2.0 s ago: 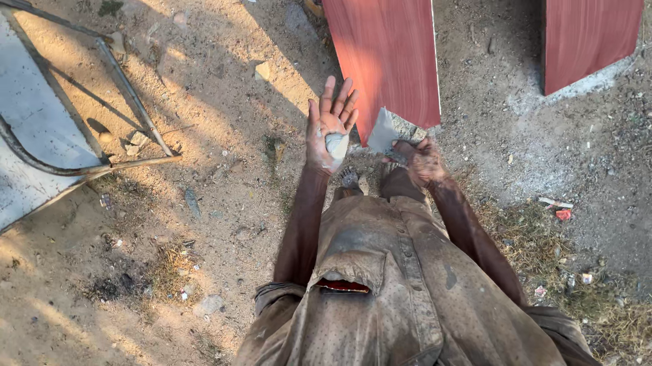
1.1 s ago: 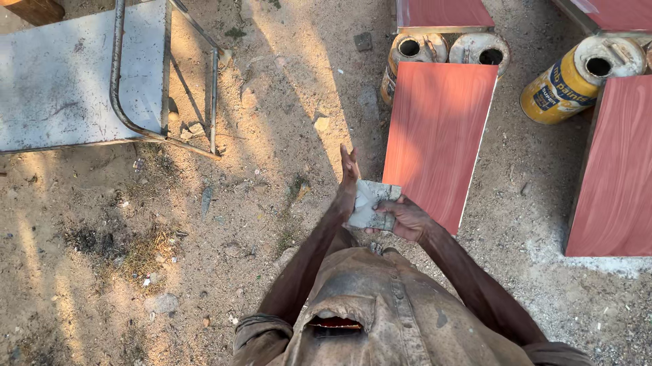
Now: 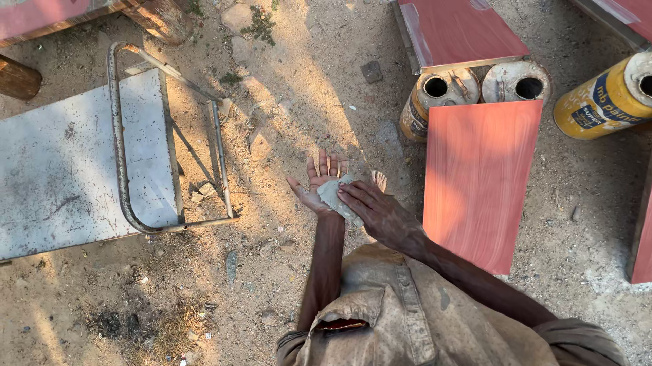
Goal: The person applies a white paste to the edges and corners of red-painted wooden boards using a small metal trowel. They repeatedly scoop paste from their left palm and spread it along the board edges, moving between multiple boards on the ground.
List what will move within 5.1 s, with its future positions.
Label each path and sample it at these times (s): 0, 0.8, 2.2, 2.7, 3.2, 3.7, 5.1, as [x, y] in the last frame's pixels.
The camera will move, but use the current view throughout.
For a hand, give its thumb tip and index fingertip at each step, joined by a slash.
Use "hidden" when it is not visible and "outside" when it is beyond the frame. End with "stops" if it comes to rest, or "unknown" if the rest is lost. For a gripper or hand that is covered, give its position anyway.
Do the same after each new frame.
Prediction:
small flat metal trowel: [340, 198] [325, 25] outside outside outside outside outside
left hand: [286, 179]/[310, 154] outside outside outside outside outside outside
right hand: [366, 214]/[341, 192] [329, 31]/[317, 14] outside outside outside outside outside

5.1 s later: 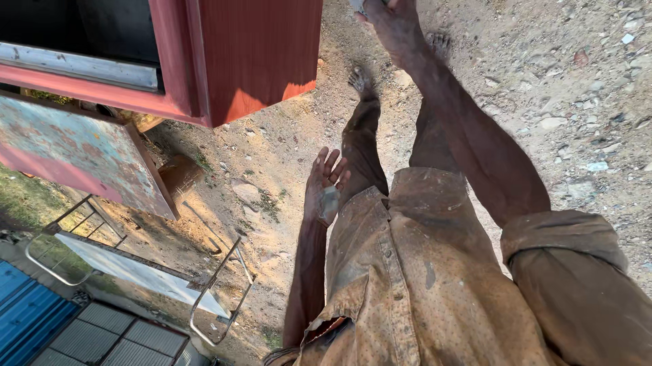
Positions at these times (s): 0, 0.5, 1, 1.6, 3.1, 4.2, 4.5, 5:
small flat metal trowel: [358, 5] hidden hidden hidden [376, 168] [375, 186] [368, 131] [344, 115]
left hand: [316, 161]/[325, 149] [308, 172]/[316, 164] [313, 168]/[322, 161] [321, 157]/[330, 150] [286, 140]/[303, 106] [297, 160]/[310, 144] [313, 183]/[321, 173] [322, 189]/[330, 183]

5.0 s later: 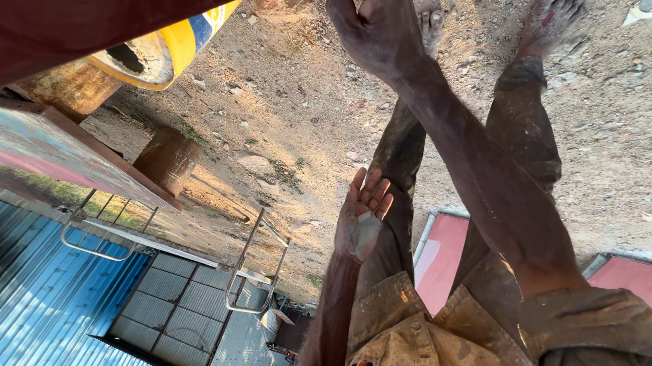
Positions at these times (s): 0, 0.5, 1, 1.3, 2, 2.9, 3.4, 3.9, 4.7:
small flat metal trowel: [389, 34] [329, 2] [339, 32] outside [346, 5] [410, 201] [489, 144] [554, 110] outside
left hand: [350, 188]/[363, 171] [349, 185]/[364, 168] [348, 181]/[362, 165] [351, 180]/[366, 163] [351, 180]/[368, 163] [292, 151]/[318, 93] [355, 183]/[479, 73] [556, 150]/outside unknown
right hand: outside/[345, 17] outside [339, 44]/[328, 10] outside [325, 3]/[320, 8] [414, 215]/[409, 189] [498, 149]/[481, 138] [555, 143]/[539, 118] outside

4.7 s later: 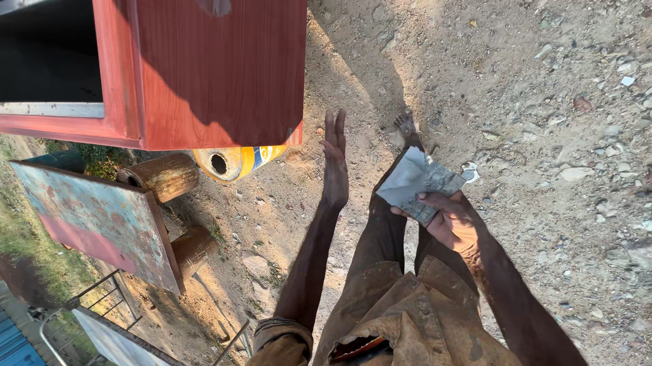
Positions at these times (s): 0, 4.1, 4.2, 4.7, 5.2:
small flat metal trowel: [419, 186] outside outside outside outside
left hand: [322, 148]/[328, 113] [347, 68]/[356, 71] [334, 54]/[343, 55] outside outside
right hand: [423, 201]/[418, 176] outside outside outside outside

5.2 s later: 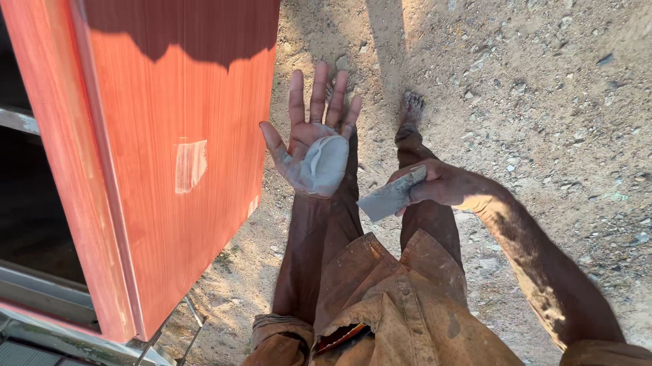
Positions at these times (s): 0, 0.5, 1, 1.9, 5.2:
small flat metal trowel: [392, 195] [437, 143] [420, 148] [348, 109] outside
left hand: [257, 125]/[296, 74] [348, 119]/[379, 83] [370, 97]/[405, 69] [287, 87]/[326, 49] outside
right hand: [409, 202]/[386, 196] [440, 161]/[434, 147] [427, 160]/[418, 153] [348, 133]/[348, 97] outside

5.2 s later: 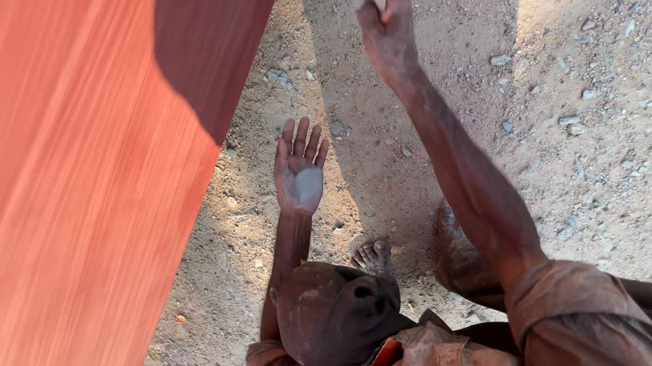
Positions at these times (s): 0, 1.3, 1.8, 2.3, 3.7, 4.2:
small flat metal trowel: [377, 4] hidden hidden hidden [377, 96] hidden
left hand: [278, 143]/[292, 122] [285, 159]/[297, 139] [306, 201]/[316, 185] [291, 212]/[300, 194] [251, 176]/[266, 147] [291, 210]/[303, 192]

